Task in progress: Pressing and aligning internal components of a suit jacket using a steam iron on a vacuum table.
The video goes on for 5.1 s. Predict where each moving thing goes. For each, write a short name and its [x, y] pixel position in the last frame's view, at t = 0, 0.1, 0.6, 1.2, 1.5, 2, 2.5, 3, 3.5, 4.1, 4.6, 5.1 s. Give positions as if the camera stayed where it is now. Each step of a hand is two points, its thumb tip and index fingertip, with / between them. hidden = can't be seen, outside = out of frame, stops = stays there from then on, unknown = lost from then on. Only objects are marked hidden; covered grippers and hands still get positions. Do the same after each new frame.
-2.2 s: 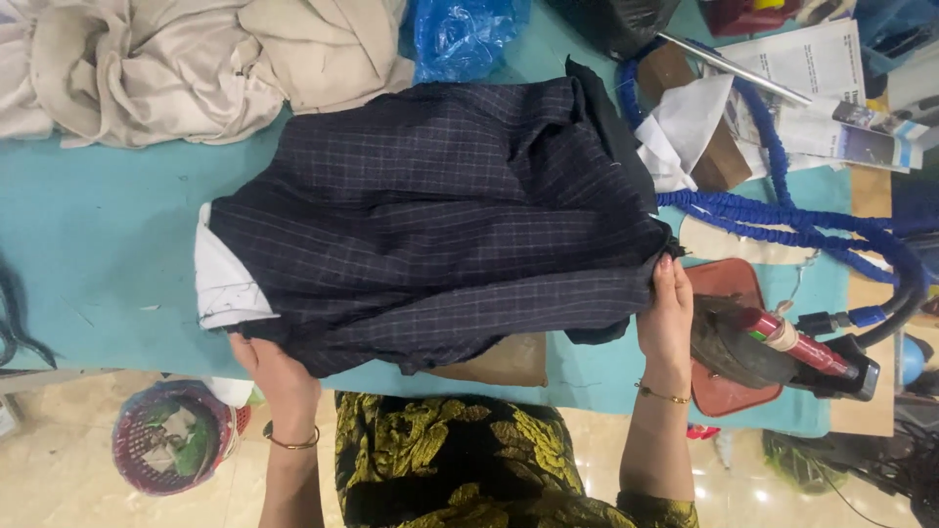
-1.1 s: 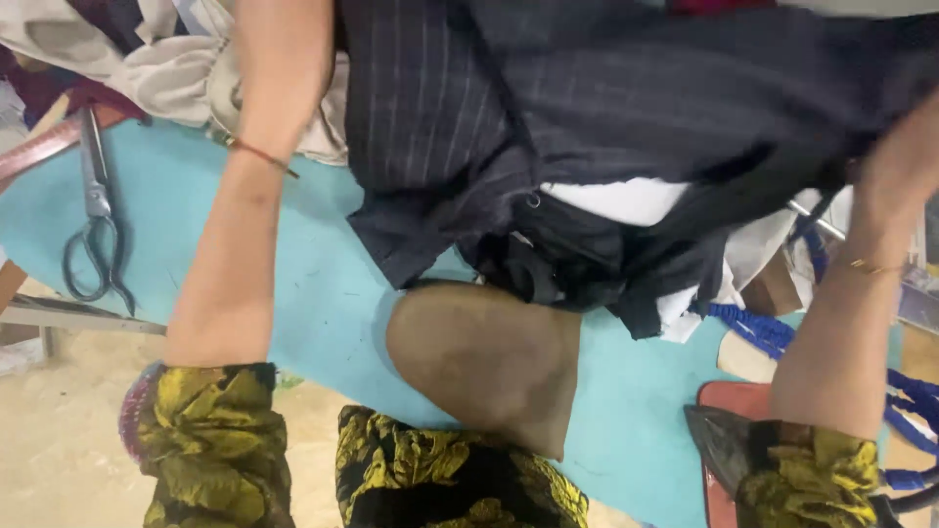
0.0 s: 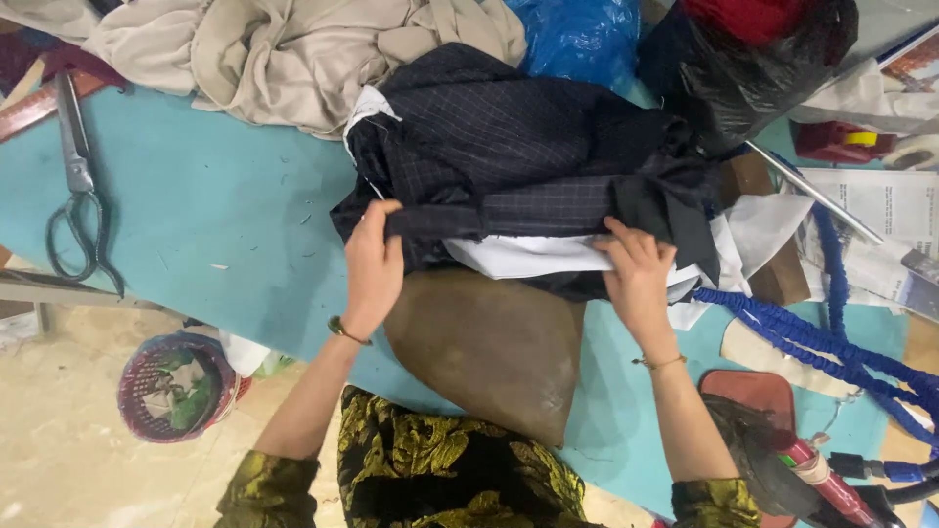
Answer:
navy checked suit jacket: [521, 176] [522, 175] [524, 174] [530, 180] [522, 180] [503, 173] [507, 186] [524, 257] [518, 254] [503, 282] [501, 271] [497, 268]
left hand: [390, 234]/[400, 209] [387, 209]/[399, 187] [404, 179]/[414, 175] [380, 165]/[384, 159] [336, 99]/[340, 77] [458, 271]/[439, 255] [449, 204]/[427, 193] [376, 347]/[366, 342] [396, 327]/[383, 317] [471, 438]/[480, 412] [483, 399]/[463, 350] [530, 444]/[540, 391]
right hand: [615, 261]/[602, 249] [629, 256]/[615, 248] [594, 258]/[605, 224] [616, 266]/[655, 237] [766, 211]/[763, 191] [568, 260]/[571, 234] [678, 178]/[688, 189] [599, 417]/[602, 401] [564, 273]/[584, 257] [503, 314]/[526, 271] [484, 250]/[503, 247] [540, 370]/[532, 331]

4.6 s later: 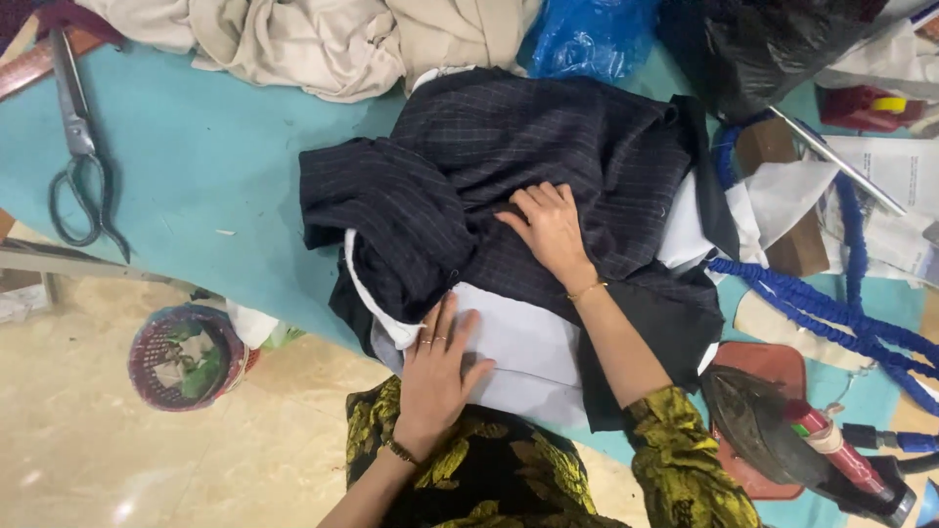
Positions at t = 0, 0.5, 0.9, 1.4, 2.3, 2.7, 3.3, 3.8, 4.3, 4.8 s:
steam iron with red handle: [807, 443] [807, 443] [807, 443] [807, 443] [807, 443] [807, 443] [809, 440] [771, 440] [672, 380] [619, 353]
left hand: [497, 363]/[477, 314] [545, 407]/[555, 355] [481, 325]/[464, 287] [480, 333]/[453, 281] [478, 336]/[454, 280] [555, 370]/[559, 318] [568, 370]/[562, 321] [568, 370]/[548, 317] [518, 341]/[495, 294] [447, 285]/[439, 268]
right hand: [498, 213]/[518, 210] [554, 334]/[546, 296] [548, 328]/[546, 294] [490, 305]/[469, 295] [602, 341]/[596, 346] [569, 362]/[564, 335] [778, 423]/[794, 393] [758, 416]/[769, 399] [622, 360]/[641, 336] [566, 341]/[590, 317]

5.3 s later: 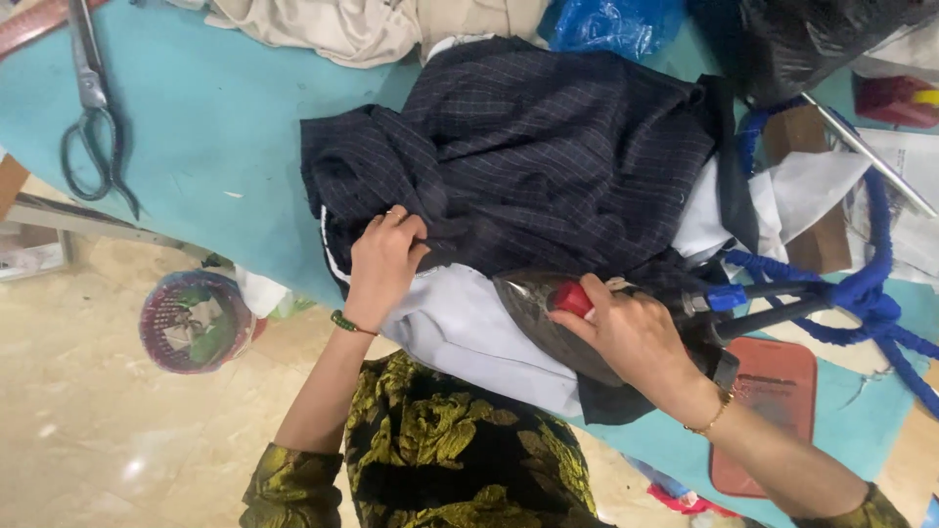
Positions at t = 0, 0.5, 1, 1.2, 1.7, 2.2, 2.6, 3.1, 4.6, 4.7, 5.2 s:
navy checked suit jacket: [516, 220] [512, 218] [510, 224] [509, 220] [510, 217] [512, 212] [510, 215] [513, 218] [529, 231] stops
steam iron with red handle: [609, 329] [563, 309] [561, 312] [563, 314] [606, 360] [698, 427] [597, 339] [544, 307] [799, 454] stops
left hand: [425, 249]/[417, 242] [416, 238]/[414, 232] [414, 241]/[411, 235] [414, 243]/[411, 236] [413, 243]/[410, 234] [410, 236]/[405, 236] [407, 235]/[404, 233] [412, 236]/[406, 231] [391, 267]/[386, 240] [350, 278]/[322, 257] [342, 275]/[329, 285]
right hand: [554, 323]/[586, 292] [506, 305]/[539, 270] [504, 306]/[535, 270] [505, 310]/[537, 275] [558, 335]/[586, 304] [670, 406]/[704, 380] [546, 324]/[577, 300] [489, 304]/[519, 272] [786, 417]/[831, 398] [692, 421]/[735, 383] [629, 415]/[599, 376]

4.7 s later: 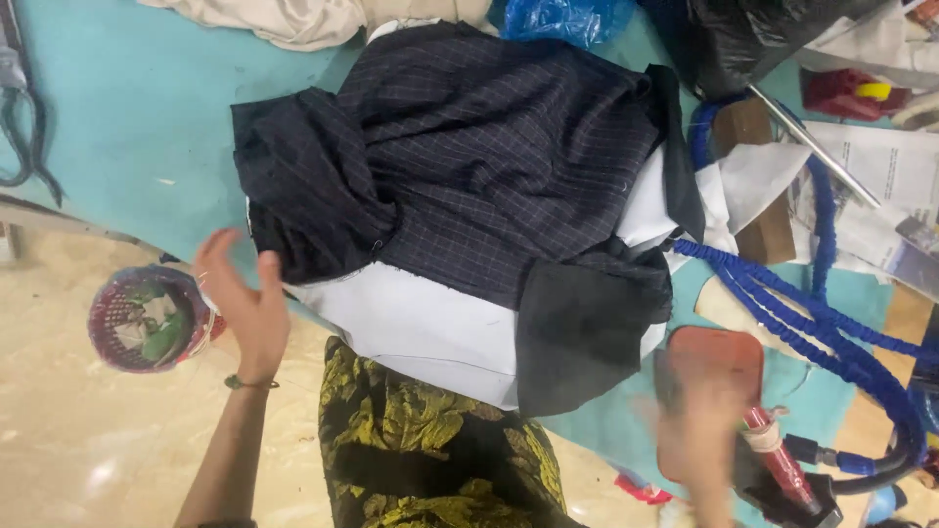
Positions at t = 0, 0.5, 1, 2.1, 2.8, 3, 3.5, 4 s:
navy checked suit jacket: [462, 213] [469, 217] [446, 255] [456, 236] [455, 246] [455, 249] [433, 245] [433, 236]
left hand: [269, 254]/[242, 233] [275, 256]/[262, 267] [263, 341]/[255, 333] [365, 203]/[351, 193] [266, 261]/[246, 256] [246, 275]/[232, 276] [373, 308]/[355, 273] [430, 341]/[418, 294]
right hand: [633, 401]/[673, 362] [574, 397]/[543, 358] [526, 480]/[520, 423] [605, 228]/[630, 226] [317, 235]/[329, 187] [339, 190]/[355, 172] [434, 199]/[447, 164] [564, 280]/[574, 250]

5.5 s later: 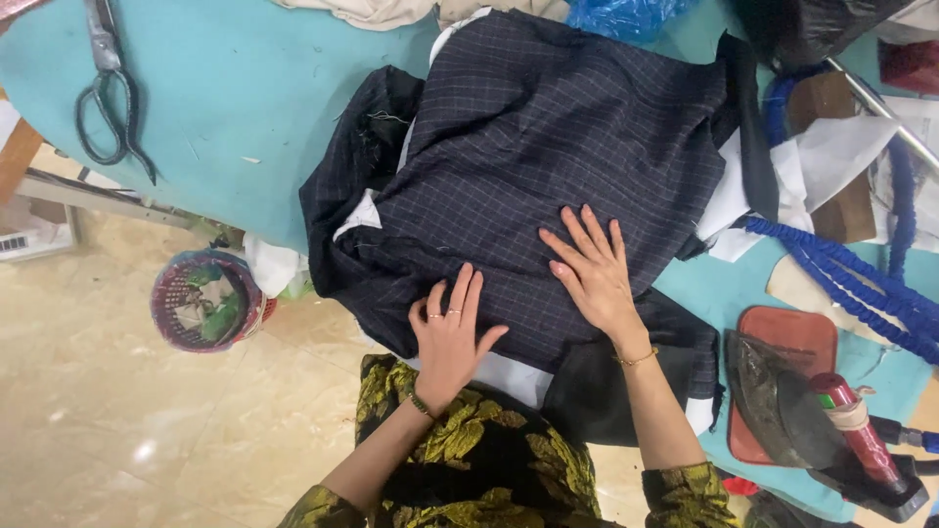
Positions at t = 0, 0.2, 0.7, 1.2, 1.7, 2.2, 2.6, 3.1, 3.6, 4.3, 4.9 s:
navy checked suit jacket: [521, 227] [524, 230] [522, 218] [521, 209] [522, 201] [525, 206] [527, 207] stops
steam iron with red handle: [822, 422] [822, 422] [822, 422] [822, 422] [822, 422] [822, 422] [822, 422] [822, 422] [822, 422] [818, 428] [678, 353]
left hand: [510, 330]/[479, 275] [509, 328]/[480, 277] [565, 361]/[573, 307] [569, 354]/[575, 313] [563, 359]/[602, 319] [561, 356]/[603, 321] [560, 354]/[605, 320] [559, 355]/[605, 320] [560, 355]/[602, 320] [558, 358]/[600, 319] [562, 341]/[561, 318]
right hand: [552, 265]/[541, 233] [563, 267]/[554, 235] [591, 261]/[579, 234] [600, 254]/[605, 224] [587, 236]/[599, 242] [611, 254]/[614, 236] [611, 286]/[612, 261] [610, 288]/[611, 262] [767, 359]/[812, 335] [824, 401]/[846, 392] [650, 354]/[679, 338]

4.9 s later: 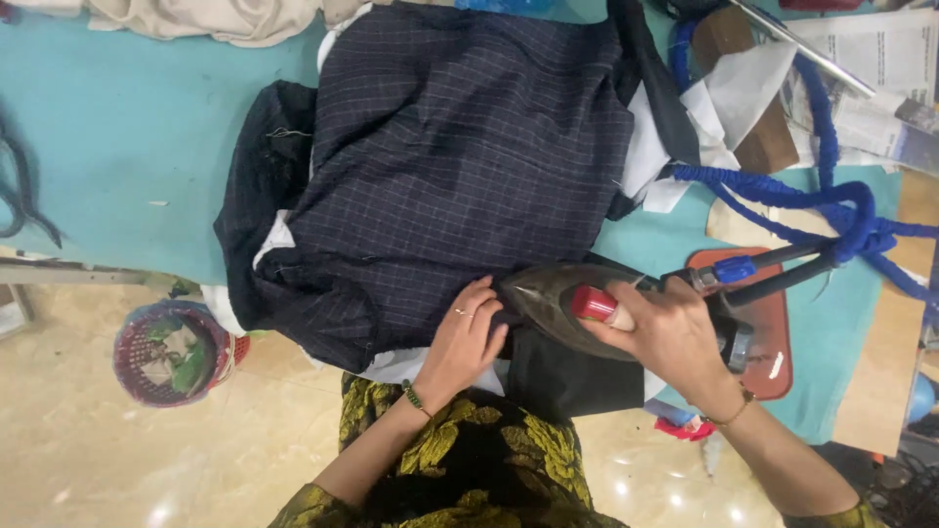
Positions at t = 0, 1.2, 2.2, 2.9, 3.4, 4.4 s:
steam iron with red handle: [616, 315] [452, 290] [391, 268] [391, 270] [530, 309] [538, 285]
left hand: [504, 326]/[500, 303] [246, 241]/[242, 210] [271, 245]/[265, 242] stops
right hand: [589, 322]/[614, 300] [413, 300]/[440, 266] [351, 274]/[384, 249] [349, 279]/[377, 250] [505, 315]/[531, 281] [507, 292]/[528, 254]

